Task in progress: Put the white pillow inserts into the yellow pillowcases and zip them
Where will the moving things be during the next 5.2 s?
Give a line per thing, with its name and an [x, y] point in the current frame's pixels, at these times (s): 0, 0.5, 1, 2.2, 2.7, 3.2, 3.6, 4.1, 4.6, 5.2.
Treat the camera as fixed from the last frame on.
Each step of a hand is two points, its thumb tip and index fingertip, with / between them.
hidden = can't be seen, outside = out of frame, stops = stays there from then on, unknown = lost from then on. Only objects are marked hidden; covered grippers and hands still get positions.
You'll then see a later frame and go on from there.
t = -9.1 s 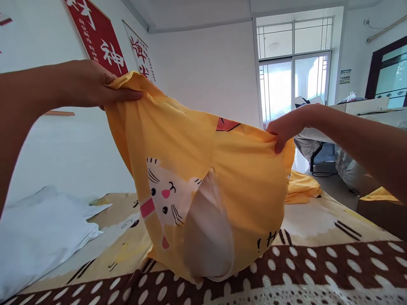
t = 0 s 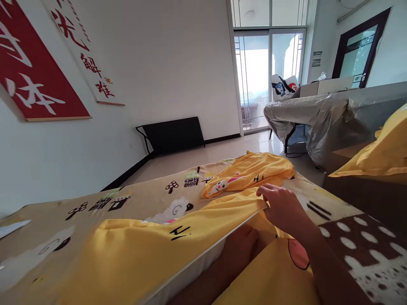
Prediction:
yellow cartoon pillowcase: [197, 250] [208, 239] [197, 253] [194, 248] [195, 247] [195, 245] stops
white pillow insert: [197, 268] [213, 277] [161, 289] [172, 286] [170, 288] [169, 289] stops
left hand: [257, 242]/[259, 240] [265, 248]/[263, 241] [257, 217]/[258, 225] [251, 215]/[254, 210] unknown
right hand: [270, 206]/[258, 200] [268, 203]/[259, 201] [258, 207]/[246, 200] [260, 204]/[246, 197] [265, 206]/[250, 197] [261, 206]/[249, 202] [259, 205]/[243, 199] [263, 207]/[249, 199] [265, 200]/[257, 199] [258, 204]/[246, 194]

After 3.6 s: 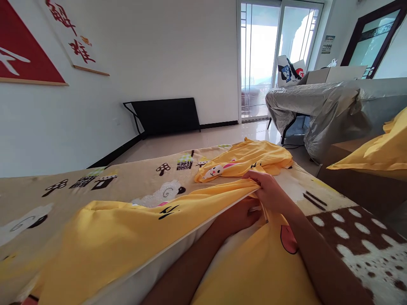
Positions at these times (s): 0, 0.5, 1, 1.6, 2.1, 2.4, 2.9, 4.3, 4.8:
right hand: [259, 193]/[242, 185] [263, 195]/[248, 185] [265, 188]/[256, 186] [258, 192]/[245, 180] [259, 191]/[246, 180] [261, 189]/[248, 178] [259, 193]/[244, 189] [258, 191]/[246, 185] [257, 191]/[242, 185]

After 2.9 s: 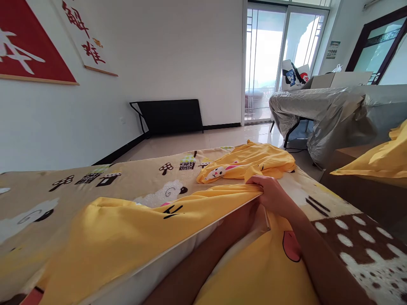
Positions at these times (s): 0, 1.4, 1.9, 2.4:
left hand: [259, 201]/[262, 191] [260, 206]/[268, 202] [250, 192]/[247, 186] [251, 196]/[253, 189]

